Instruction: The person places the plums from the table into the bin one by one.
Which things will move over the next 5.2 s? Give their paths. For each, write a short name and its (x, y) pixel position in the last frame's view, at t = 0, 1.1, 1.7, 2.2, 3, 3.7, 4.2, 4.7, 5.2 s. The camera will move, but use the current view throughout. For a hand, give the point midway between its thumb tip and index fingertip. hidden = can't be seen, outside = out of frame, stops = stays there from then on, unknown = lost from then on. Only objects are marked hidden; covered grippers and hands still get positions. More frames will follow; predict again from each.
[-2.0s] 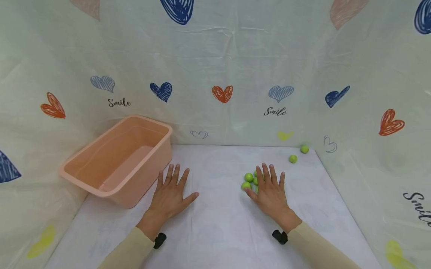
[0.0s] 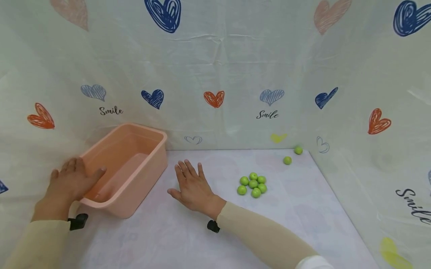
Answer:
pink plastic bin: (121, 169) (169, 176) (183, 176) (185, 176) (194, 190) (196, 193) (199, 199) stops
left hand: (84, 165) (142, 183) (153, 177) (156, 164) (164, 184) (165, 172) (168, 177) stops

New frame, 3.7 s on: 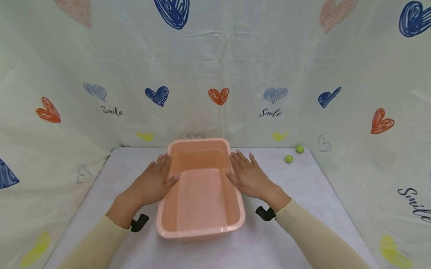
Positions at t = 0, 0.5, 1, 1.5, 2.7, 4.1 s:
green plum: (264, 185) (264, 185) (264, 185) (264, 185) (263, 185) (278, 169)
right hand: (227, 165) (230, 165) (239, 163) (274, 172) (266, 187) (282, 171)

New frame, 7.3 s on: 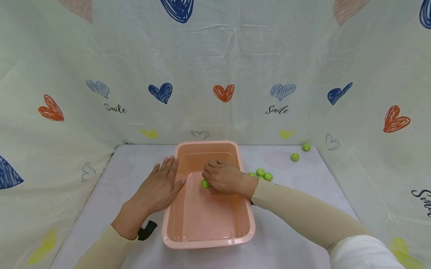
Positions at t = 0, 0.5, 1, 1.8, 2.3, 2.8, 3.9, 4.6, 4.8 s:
green plum: (206, 183) (228, 217) stops
green plum: (265, 189) (265, 189) (265, 189) (265, 189) (265, 189) (265, 189) (264, 189) (272, 177) (271, 174)
right hand: (206, 183) (205, 181) (205, 179) (221, 156) (253, 157) (266, 184) (267, 190) (275, 178) (275, 175)

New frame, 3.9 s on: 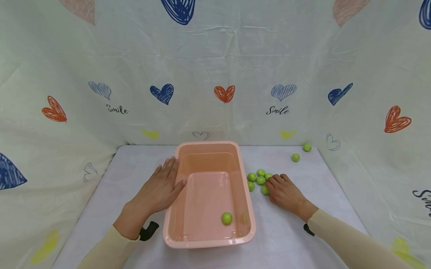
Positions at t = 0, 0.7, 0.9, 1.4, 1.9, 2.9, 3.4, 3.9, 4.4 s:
green plum: (265, 189) (273, 177) (271, 174) (264, 164) (253, 147) (211, 167) (206, 174) (204, 177) (207, 179)
right hand: (268, 191) (276, 178) (276, 175) (269, 165) (257, 148) (211, 168) (206, 175) (204, 177) (207, 179)

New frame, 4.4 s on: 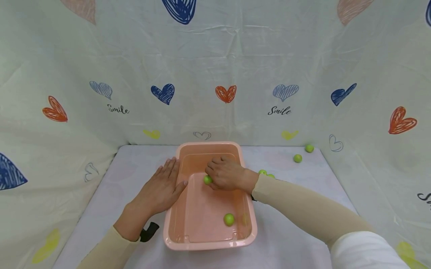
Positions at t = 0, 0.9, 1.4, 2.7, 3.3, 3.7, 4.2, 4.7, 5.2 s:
green plum: (208, 179) (207, 191) stops
green plum: (271, 176) (271, 176) (271, 176) (271, 176) (271, 176) (270, 178) (273, 176) (273, 171) (270, 165)
right hand: (208, 180) (207, 177) (208, 167) (273, 169) (271, 178) (272, 180) (276, 177) (276, 173) (273, 166)

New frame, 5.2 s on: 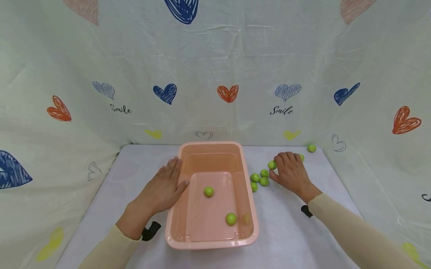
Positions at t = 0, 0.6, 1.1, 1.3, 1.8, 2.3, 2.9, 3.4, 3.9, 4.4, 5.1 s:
green plum: (272, 164) (266, 160) (258, 154) (252, 151) (232, 151) (220, 157) (214, 164) (210, 166) (211, 166) (211, 165) (213, 182)
right hand: (275, 166) (268, 161) (260, 155) (253, 152) (233, 151) (220, 157) (214, 165) stops

